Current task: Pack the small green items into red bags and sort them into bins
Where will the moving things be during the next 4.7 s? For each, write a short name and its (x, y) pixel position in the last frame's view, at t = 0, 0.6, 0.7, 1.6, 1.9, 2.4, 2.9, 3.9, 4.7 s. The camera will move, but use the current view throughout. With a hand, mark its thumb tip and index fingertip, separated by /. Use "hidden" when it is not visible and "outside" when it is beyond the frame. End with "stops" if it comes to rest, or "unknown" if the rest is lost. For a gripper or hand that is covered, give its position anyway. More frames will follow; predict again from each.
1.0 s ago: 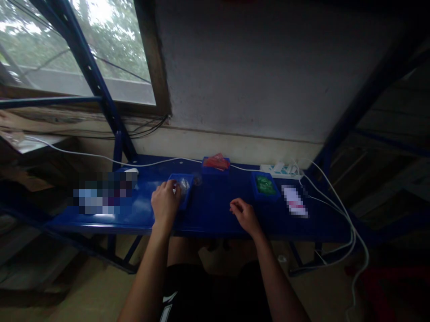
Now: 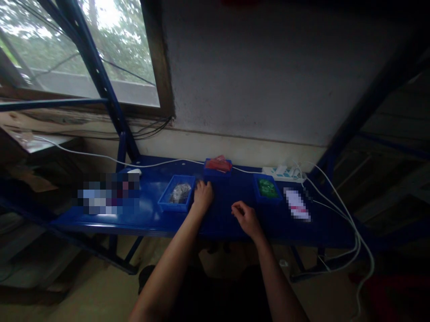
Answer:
small clear plastic bag: (200, 182) hidden hidden (237, 197) (234, 191) (229, 188) stops
left hand: (208, 187)/(208, 186) (224, 198)/(225, 195) (224, 198)/(224, 195) (228, 186)/(230, 191) (230, 190)/(231, 193) (228, 187)/(228, 191) (232, 189)/(231, 192) (231, 192)/(229, 196) (230, 193)/(228, 195)
right hand: (232, 206)/(231, 210) (234, 201)/(231, 202) (232, 199)/(229, 199) (237, 189)/(236, 189) (236, 183)/(236, 182) (232, 188)/(232, 186) (233, 190)/(234, 194) stops

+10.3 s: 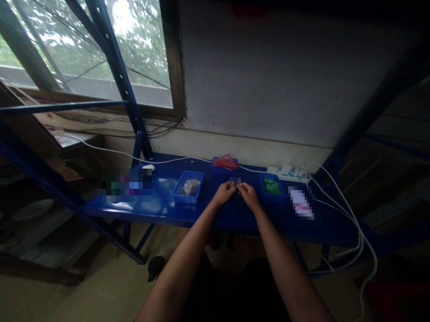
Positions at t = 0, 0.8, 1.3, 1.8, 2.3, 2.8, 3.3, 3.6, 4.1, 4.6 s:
right hand: (237, 184)/(237, 189) (237, 185)/(237, 189) (238, 185)/(239, 190) (239, 186)/(239, 191) (239, 186)/(239, 191) (238, 186)/(238, 191) (238, 187)/(238, 192) (237, 186)/(238, 191) (238, 185)/(237, 188) (239, 183)/(236, 180)

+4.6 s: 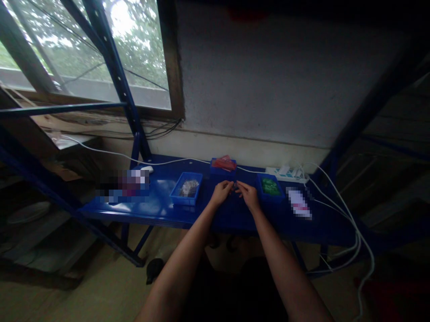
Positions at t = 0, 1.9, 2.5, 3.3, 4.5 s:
right hand: (238, 184)/(235, 181) (220, 181)/(213, 176) (239, 187)/(236, 183) stops

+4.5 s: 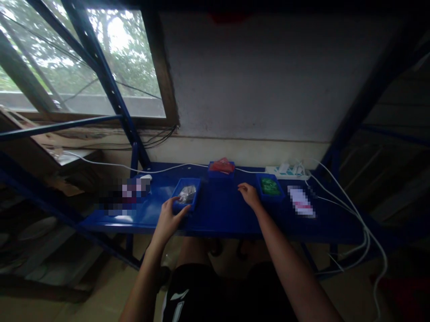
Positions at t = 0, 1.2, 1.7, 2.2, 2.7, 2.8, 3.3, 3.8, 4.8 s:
blue plastic bin: (186, 195) (213, 178) (206, 173) (190, 182) (208, 173) (216, 174) (190, 178) (193, 183) (194, 183)
pile of small clear bags: (187, 194) (227, 195) (223, 193) stops
left hand: (185, 203)/(178, 198) (215, 198)/(220, 192) (205, 194)/(212, 191) (192, 188)/(186, 187) (204, 195)/(207, 194) (207, 196)/(214, 194) (193, 190)/(187, 188) (191, 188)/(185, 183) (190, 169)/(191, 169)

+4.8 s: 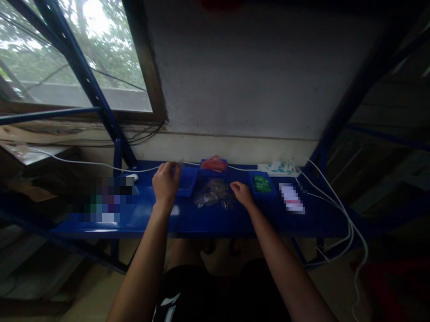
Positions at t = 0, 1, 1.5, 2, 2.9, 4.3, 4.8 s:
small clear plastic bag: (179, 165) hidden hidden hidden (220, 192) stops
left hand: (180, 168)/(181, 168) (191, 179)/(196, 179) (188, 181)/(191, 184) (185, 185)/(187, 184) (218, 189)/(215, 192) (220, 193)/(223, 192) (220, 192)/(221, 186)

